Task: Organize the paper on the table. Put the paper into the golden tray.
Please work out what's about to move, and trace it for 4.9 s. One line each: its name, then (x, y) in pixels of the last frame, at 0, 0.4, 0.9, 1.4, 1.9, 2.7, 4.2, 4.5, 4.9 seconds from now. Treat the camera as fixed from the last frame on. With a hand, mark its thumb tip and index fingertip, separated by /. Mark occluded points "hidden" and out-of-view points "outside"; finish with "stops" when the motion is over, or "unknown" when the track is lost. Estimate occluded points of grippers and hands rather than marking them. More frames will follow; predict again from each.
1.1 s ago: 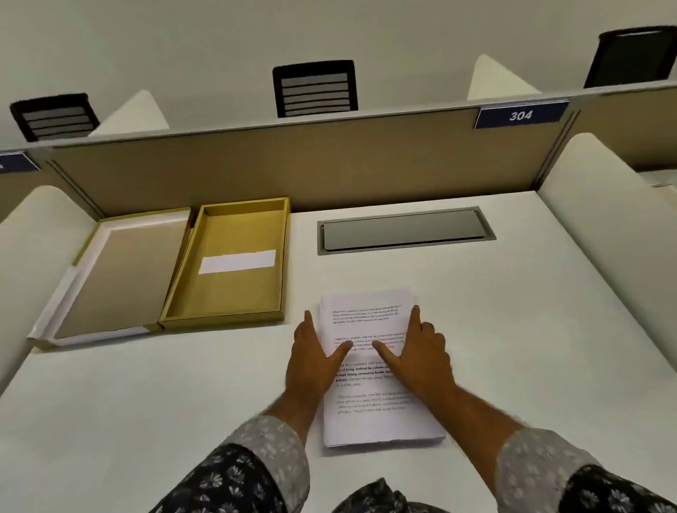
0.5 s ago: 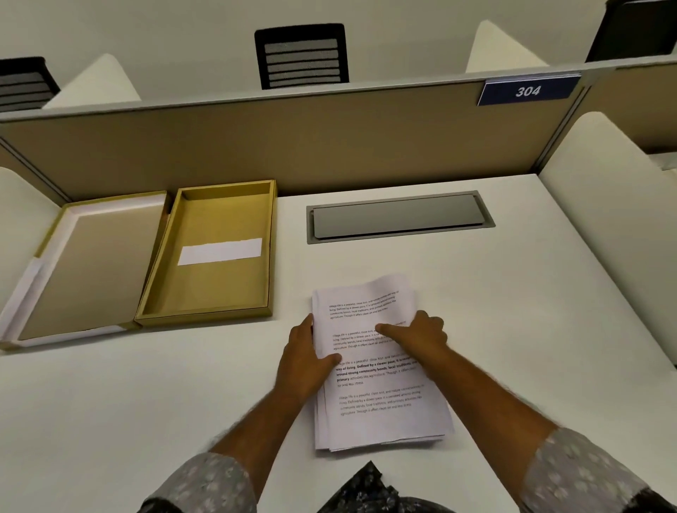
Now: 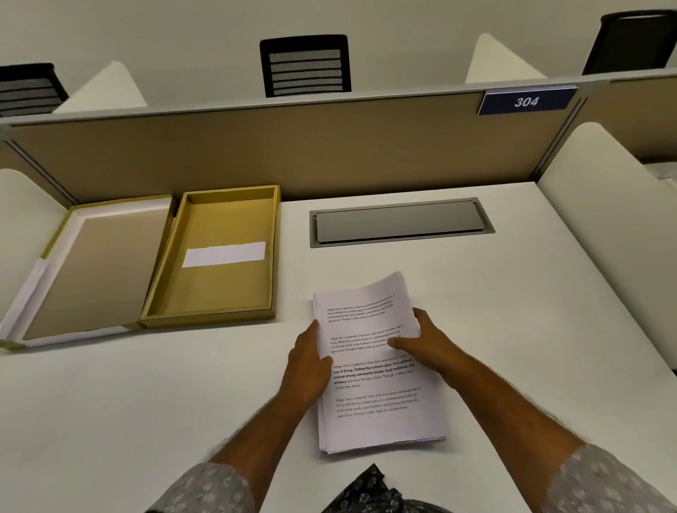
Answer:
stack of printed paper: (373, 363) (371, 366) (371, 361) (382, 363) (384, 351) (217, 251) stops
left hand: (331, 357)/(313, 322) (337, 364)/(313, 327) (327, 340)/(324, 321) (354, 376)/(331, 345) (346, 393)/(344, 373) (189, 278)/(183, 258) (135, 305)/(123, 299) (83, 331)/(103, 358) (99, 326)/(89, 332)
right hand: (389, 339)/(402, 311) (401, 361)/(398, 336) (422, 375)/(422, 338) (414, 378)/(429, 333) (425, 398)/(411, 373) (259, 303)/(261, 274) (246, 284)/(262, 271) (238, 309)/(243, 299) (228, 314)/(233, 303)

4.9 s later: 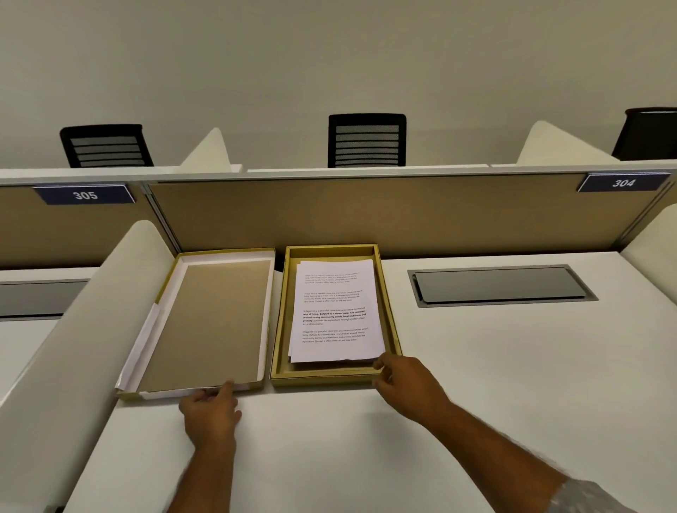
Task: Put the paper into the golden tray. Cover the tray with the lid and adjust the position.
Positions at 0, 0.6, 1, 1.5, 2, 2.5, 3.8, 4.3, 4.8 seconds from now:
golden box lid: (203, 322) (209, 320) (206, 308) (244, 286) (324, 301) (340, 313) stops
left hand: (232, 383)/(214, 389) (238, 387)/(199, 385) (237, 381)/(192, 372) (267, 384)/(236, 360) (291, 391)/(293, 377) (283, 371)/(275, 355) (286, 277)/(280, 285) (283, 308)/(280, 309) (281, 381)/(265, 374)
right hand: (376, 376)/(374, 364) (335, 357)/(332, 341) (334, 354)/(335, 340) (324, 340)/(329, 326) (389, 331)/(380, 337) (396, 366)/(402, 359) (374, 290)/(386, 272) (381, 318)/(392, 294) (415, 376)/(433, 349)

